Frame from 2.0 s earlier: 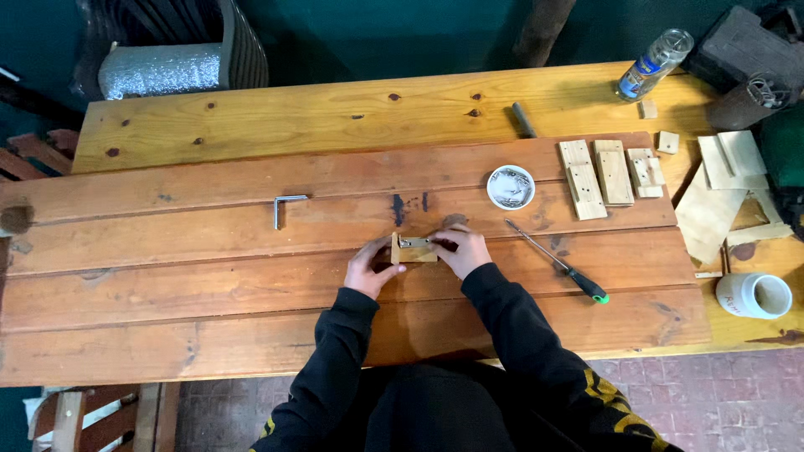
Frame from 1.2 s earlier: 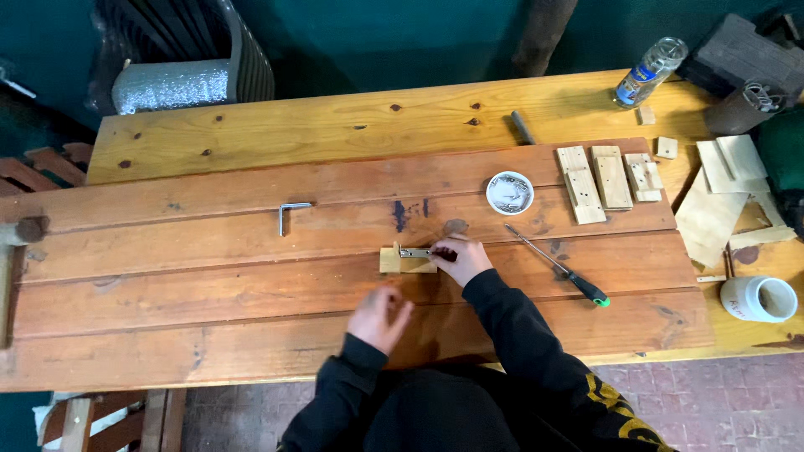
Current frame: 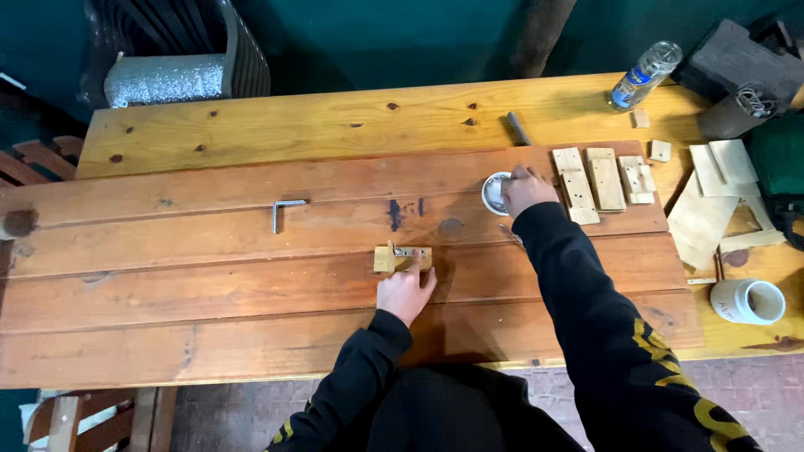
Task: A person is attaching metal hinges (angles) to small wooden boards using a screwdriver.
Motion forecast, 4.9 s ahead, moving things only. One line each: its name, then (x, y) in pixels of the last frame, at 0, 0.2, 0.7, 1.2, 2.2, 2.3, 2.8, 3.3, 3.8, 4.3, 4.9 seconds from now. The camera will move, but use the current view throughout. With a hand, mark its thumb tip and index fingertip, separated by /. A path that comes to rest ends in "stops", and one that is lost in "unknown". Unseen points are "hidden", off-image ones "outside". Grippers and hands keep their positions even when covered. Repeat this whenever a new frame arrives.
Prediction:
screwdriver with black and green handle: (516, 239) (516, 239) (516, 239) (516, 239) (539, 275) (510, 281) (411, 257) (395, 250) (377, 257) (384, 244) (382, 255)
left hand: (433, 273)/(418, 252) (432, 274)/(420, 254) (428, 276)/(417, 255) (413, 283)/(410, 277) (413, 269)/(413, 265) (413, 268)/(412, 265) (414, 269)/(412, 265) (411, 268)/(411, 266) (414, 265)/(412, 267) (412, 266)/(407, 278) (409, 270)/(410, 266)
right hand: (504, 197)/(508, 195) (470, 204)/(470, 212) (426, 249)/(426, 247) (416, 268)/(416, 267) (555, 283)/(578, 269) (533, 275)/(561, 256) (442, 250)/(453, 228) (427, 247)/(425, 225) (422, 250)/(413, 245) (396, 258)/(392, 232) (418, 255)/(405, 242)

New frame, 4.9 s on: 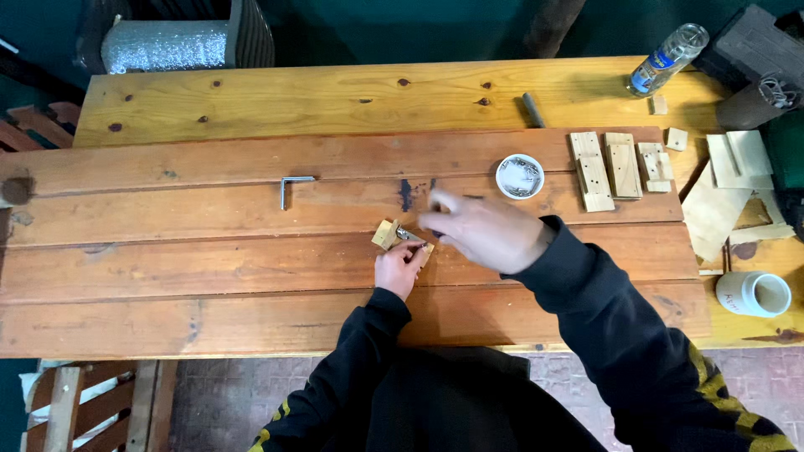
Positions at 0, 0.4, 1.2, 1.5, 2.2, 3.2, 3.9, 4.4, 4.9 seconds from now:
right hand: (441, 235)/(428, 221) (432, 228)/(463, 224) (427, 238)/(446, 233) (431, 241)/(442, 233) (436, 221)/(472, 226) (445, 241)/(452, 233) (440, 236)/(443, 234) (438, 246)/(434, 229) (444, 235)/(455, 235)

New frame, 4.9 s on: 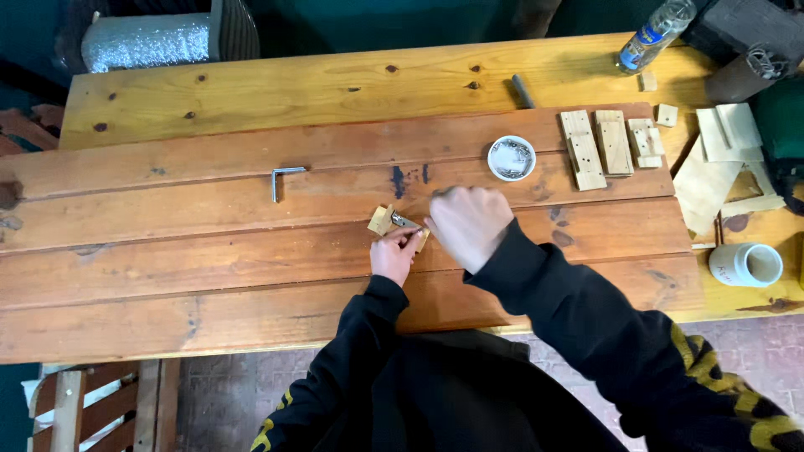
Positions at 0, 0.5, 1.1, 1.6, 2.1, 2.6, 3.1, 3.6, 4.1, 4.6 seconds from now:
screwdriver with black and green handle: hidden hidden hidden (514, 232) (549, 243) (519, 219) stops
left hand: (419, 235)/(417, 232) (417, 238)/(418, 229) (416, 235)/(425, 223) (418, 235)/(425, 224) (420, 248)/(429, 239) (425, 264)/(420, 240) (419, 258)/(419, 237) (421, 256)/(415, 240) (418, 257)/(415, 243) (416, 232)/(411, 225)
right hand: (437, 218)/(448, 218) (439, 216)/(444, 225) (436, 216)/(448, 224) (498, 223)/(509, 219) (523, 244)/(537, 239) (517, 168)/(512, 171) (517, 164)/(517, 168) (425, 228)/(423, 224) (419, 224)/(429, 208) (418, 223)/(432, 207)

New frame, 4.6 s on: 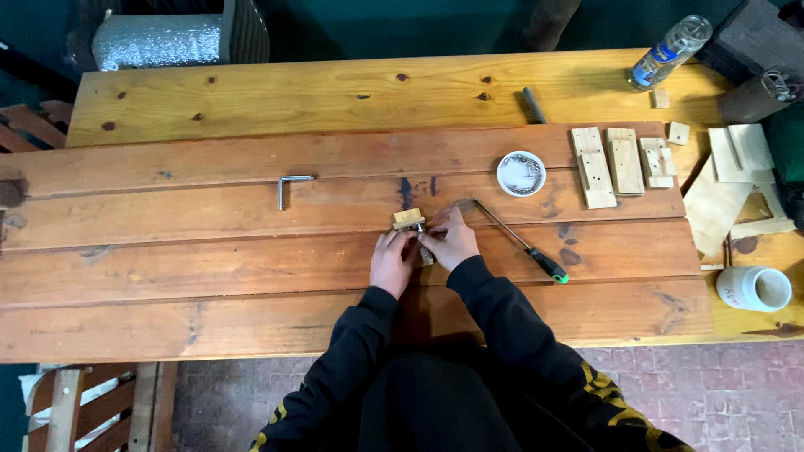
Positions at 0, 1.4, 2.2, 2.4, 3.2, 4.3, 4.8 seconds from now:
screwdriver with black and green handle: (529, 250) (452, 230) (439, 215) (435, 224) (441, 225) (445, 221) (448, 221)
right hand: (422, 236)/(437, 219) (453, 228)/(466, 206) (442, 214)/(426, 188) (442, 224)/(440, 216) (425, 235)/(433, 217) (451, 225)/(453, 211) (456, 226)/(456, 212)

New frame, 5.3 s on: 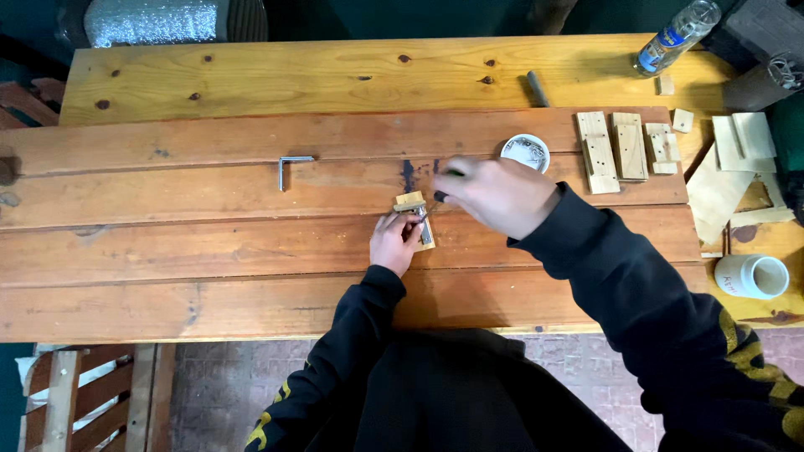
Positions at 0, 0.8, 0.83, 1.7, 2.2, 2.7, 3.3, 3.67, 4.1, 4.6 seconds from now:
T-shaped wooden assembly with metal bracket: (417, 220) (417, 219) (417, 218) (414, 219) (414, 220) (415, 218) (414, 219) (413, 221) (402, 222) (358, 202)
screwdriver with black and green handle: (441, 195) (447, 192) (447, 196) hidden hidden (424, 215) (536, 226) (509, 223) (517, 231) (517, 231)
left hand: (420, 228)/(418, 222) (420, 228)/(418, 223) (420, 228)/(418, 223) (418, 227)/(416, 221) (417, 226)/(415, 220) (419, 226)/(416, 221) (409, 237)/(405, 228) (400, 227)/(405, 187) (388, 229)/(387, 204) (355, 223)/(346, 210)
right hand: (444, 196)/(449, 191) (437, 206)/(445, 163) (442, 206)/(446, 173) (422, 199)/(427, 195) (418, 202)/(432, 200) (442, 200)/(435, 191) (533, 230)/(540, 222) (496, 240)/(516, 228) (407, 247)/(424, 223) (386, 218)/(387, 208)

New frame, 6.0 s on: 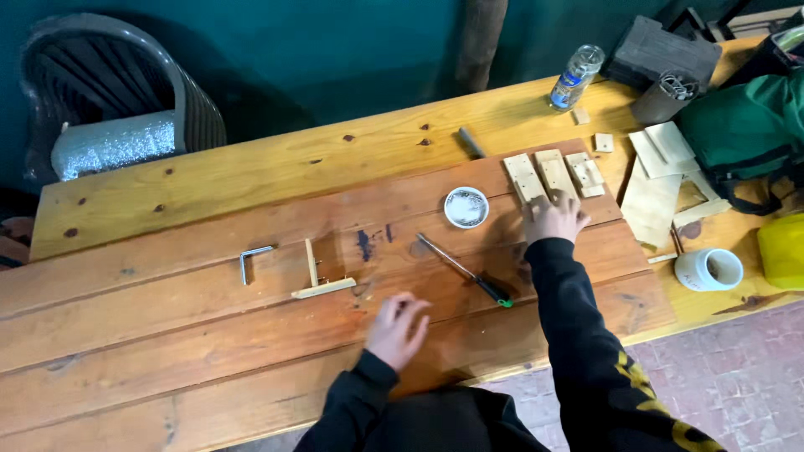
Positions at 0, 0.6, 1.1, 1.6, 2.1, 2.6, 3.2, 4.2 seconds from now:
small wooden board with drilled holes: (531, 188) (468, 235) (381, 314) (352, 319) (352, 319) (352, 319) (384, 307) (381, 299)
metal L-shaped bracket: (247, 256) (247, 256) (247, 256) (247, 256) (240, 259) (283, 284) (381, 313) (376, 306)
left hand: (425, 318)/(428, 304) (418, 318)/(420, 292) (373, 324)/(366, 314) (259, 290)/(244, 292) (245, 275)/(233, 274) (268, 291)/(274, 283) (374, 321)/(370, 311) (371, 312)/(362, 305)
right hand: (526, 205)/(537, 207) (481, 250)/(483, 234) (395, 325)/(391, 311) (273, 263)/(275, 259) (261, 244)/(262, 250) (290, 275)/(296, 267) (398, 313)/(398, 307) (395, 305)/(394, 299)

